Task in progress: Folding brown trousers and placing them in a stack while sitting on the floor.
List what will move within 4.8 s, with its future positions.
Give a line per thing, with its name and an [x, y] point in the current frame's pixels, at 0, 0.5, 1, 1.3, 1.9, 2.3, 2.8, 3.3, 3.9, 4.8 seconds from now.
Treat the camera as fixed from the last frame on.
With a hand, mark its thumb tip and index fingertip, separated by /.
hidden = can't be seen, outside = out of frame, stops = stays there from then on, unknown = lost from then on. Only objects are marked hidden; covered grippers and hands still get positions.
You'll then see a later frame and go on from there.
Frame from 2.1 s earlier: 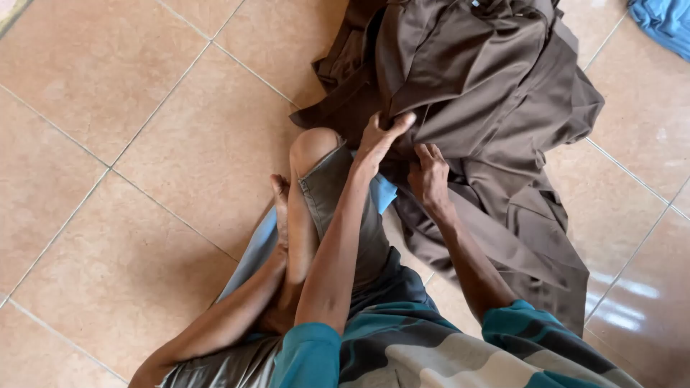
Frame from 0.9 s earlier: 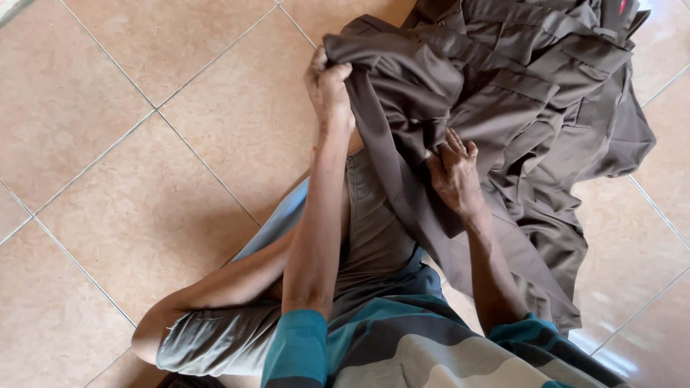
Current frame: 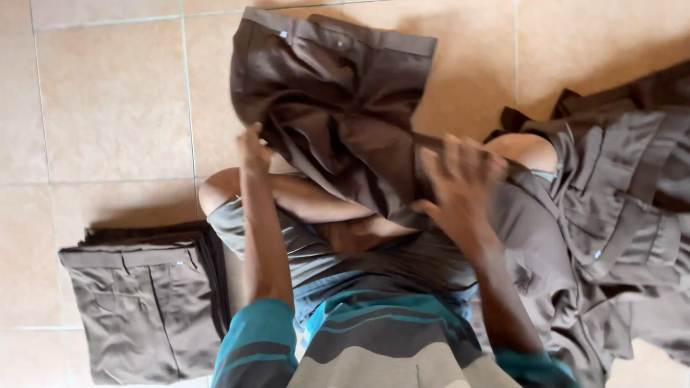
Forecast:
brown trousers: [350, 129] [361, 117] [353, 101] [363, 95] [269, 90] [288, 103] [305, 106] [310, 110] [306, 130] [288, 142]
left hand: [256, 117]/[257, 121] [341, 122]/[314, 120] [372, 143]/[333, 129] [358, 136]/[351, 104] [286, 102]/[286, 80] [331, 145]/[318, 122] [335, 138]/[318, 118] [332, 124]/[324, 128] [368, 170]/[343, 112] [352, 165]/[354, 151]
right hand: [419, 207]/[426, 153] [391, 157]/[392, 141] [393, 127]/[372, 91] [387, 135]/[393, 115] [326, 152]/[336, 129] [339, 139]/[348, 124] [376, 134]/[385, 131] [384, 85]/[395, 77] [396, 154]/[393, 142] [355, 151]/[348, 134]

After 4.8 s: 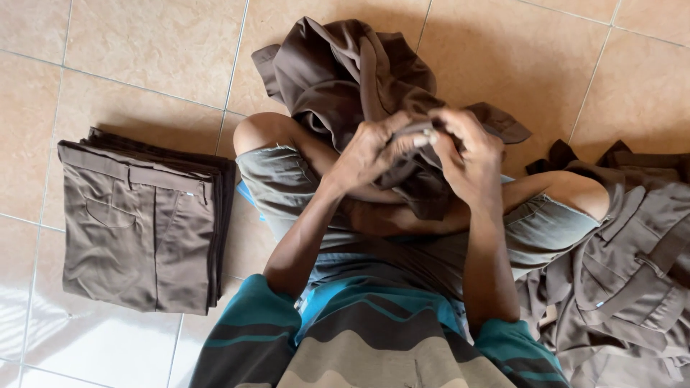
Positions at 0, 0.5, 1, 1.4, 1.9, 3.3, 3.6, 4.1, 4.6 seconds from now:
brown trousers: [367, 97] [361, 87] [388, 100] [393, 85] [381, 86] [351, 79] [371, 75] [450, 38] [428, 47]
left hand: [428, 142]/[432, 128] outside/[293, 21] [396, 54]/[408, 47] [465, 108]/[476, 89] [449, 119]/[468, 108] [490, 112]/[491, 91] [454, 48]/[462, 24] [344, 35]/[335, 40] [259, 47]/[253, 52]
right hand: [432, 129]/[433, 108] [413, 175]/[429, 138] [456, 123]/[462, 144] [464, 155]/[469, 146] [463, 139]/[469, 126] [322, 137]/[332, 109] [355, 138]/[363, 109] [468, 108]/[472, 77] [499, 115]/[520, 109]

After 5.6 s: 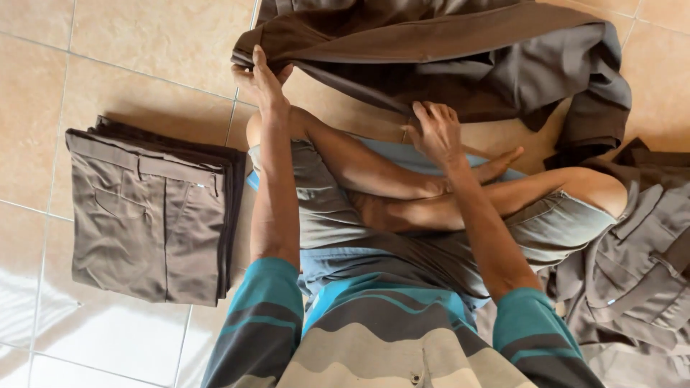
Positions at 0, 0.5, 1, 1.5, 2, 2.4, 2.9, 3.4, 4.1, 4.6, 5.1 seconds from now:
brown trousers: [431, 54] [443, 50] [438, 66] [424, 70] [424, 70] [434, 68] [436, 64] [435, 73] [428, 79] [439, 73] [450, 71]
left hand: [256, 48]/[251, 58] [253, 51]/[245, 61] [251, 52]/[242, 60] [242, 53]/[238, 60] [242, 51]/[240, 60] [242, 54]/[240, 61] [243, 54]/[237, 61] [239, 57]/[233, 60] [240, 58]/[232, 63] [233, 59]/[223, 76] [428, 100]/[442, 86]
right hand: [414, 119]/[418, 104] [428, 86]/[441, 76] [459, 103]/[448, 101] [432, 122]/[442, 127] [422, 126]/[414, 111] [437, 138]/[440, 137] [437, 81]/[437, 62] [464, 77]/[468, 74] [459, 132]/[457, 135] [455, 127]/[454, 125] [455, 100]/[451, 96]

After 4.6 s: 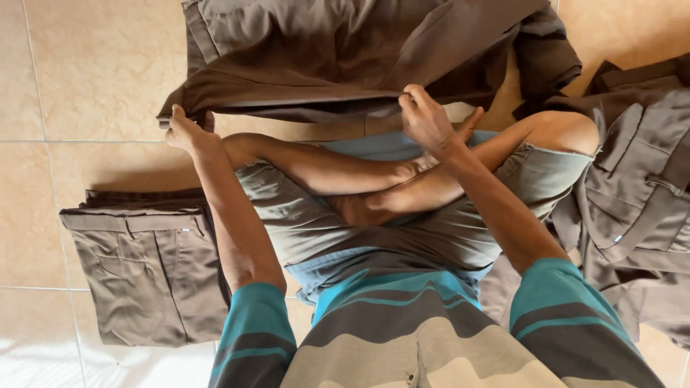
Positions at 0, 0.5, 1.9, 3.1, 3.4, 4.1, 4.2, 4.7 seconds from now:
brown trousers: [372, 56] [368, 54] [340, 31] [306, 44] [307, 48] [303, 57] [300, 56] [303, 51]
left hand: [175, 104]/[174, 121] [359, 88]/[366, 70] [176, 95]/[175, 87] [292, 108]/[292, 99] [292, 108]/[294, 100] [294, 120]/[288, 110] [300, 119]/[293, 107] [298, 101]/[299, 96]
right hand: [405, 104]/[403, 101] [381, 81]/[374, 78] [419, 93]/[408, 79] [452, 51]/[460, 55] [450, 54]/[457, 56] [430, 78]/[437, 76] [433, 74]/[438, 73] [436, 59]/[438, 62]

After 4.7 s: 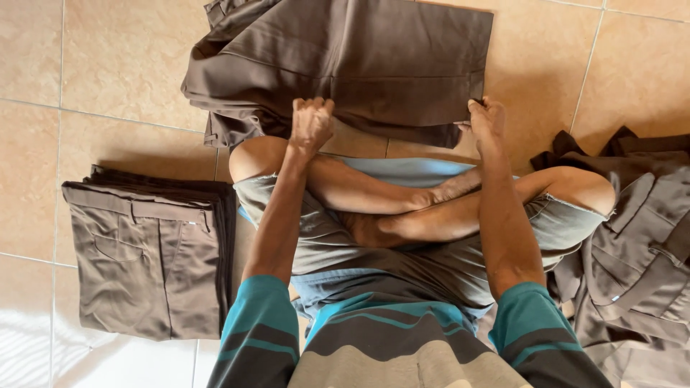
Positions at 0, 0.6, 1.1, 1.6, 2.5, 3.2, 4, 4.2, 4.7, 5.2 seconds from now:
brown trousers: [340, 70] [331, 81] [330, 78] [358, 75] [358, 67] [358, 67] [357, 72] [358, 68] [361, 61] [352, 69]
left hand: [326, 116]/[328, 113] [315, 133]/[313, 126] [318, 136]/[315, 131] [319, 124]/[318, 113] [339, 122]/[342, 124] [340, 124]/[345, 128] [346, 121]/[348, 120] [340, 119]/[348, 124] [322, 76]/[322, 77] [330, 131]/[335, 130]
right hand: [465, 100]/[466, 102] [452, 118]/[460, 117] [440, 121]/[456, 115] [501, 95]/[511, 92] [512, 76]/[515, 80] [518, 71]/[524, 82] [519, 72]/[522, 80] [518, 74]/[518, 73] [529, 42]/[537, 25] [494, 98]/[504, 100]

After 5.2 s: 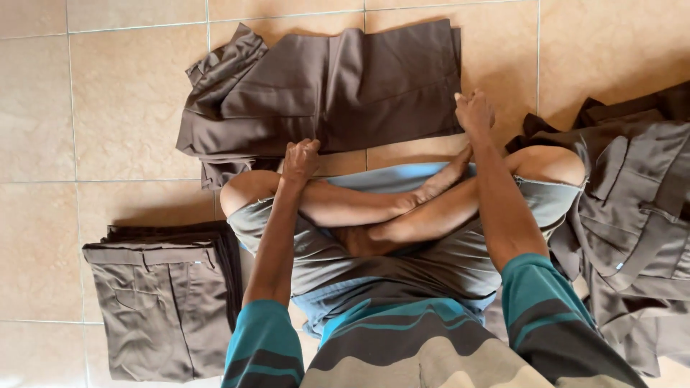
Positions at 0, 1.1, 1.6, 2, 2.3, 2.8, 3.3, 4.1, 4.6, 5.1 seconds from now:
brown trousers: [321, 95] [331, 100] [333, 102] [333, 98] [331, 100] [329, 99] [323, 102] [326, 105] [323, 101] [310, 106]
left hand: [313, 154]/[316, 152] [318, 139]/[285, 121] [323, 145]/[292, 119] [324, 143]/[290, 119] [322, 134]/[282, 119] [318, 132]/[279, 121] [350, 137]/[341, 114] [353, 141]/[350, 132] [356, 137]/[353, 134] [354, 136]/[345, 134]
right hand: [459, 94]/[471, 94] [474, 106]/[478, 110] [483, 112]/[481, 113] [427, 103]/[431, 84] [476, 95]/[484, 97] [469, 103]/[478, 104] [444, 82]/[451, 73] [455, 101]/[470, 92] [405, 116]/[408, 110] [422, 103]/[439, 95]

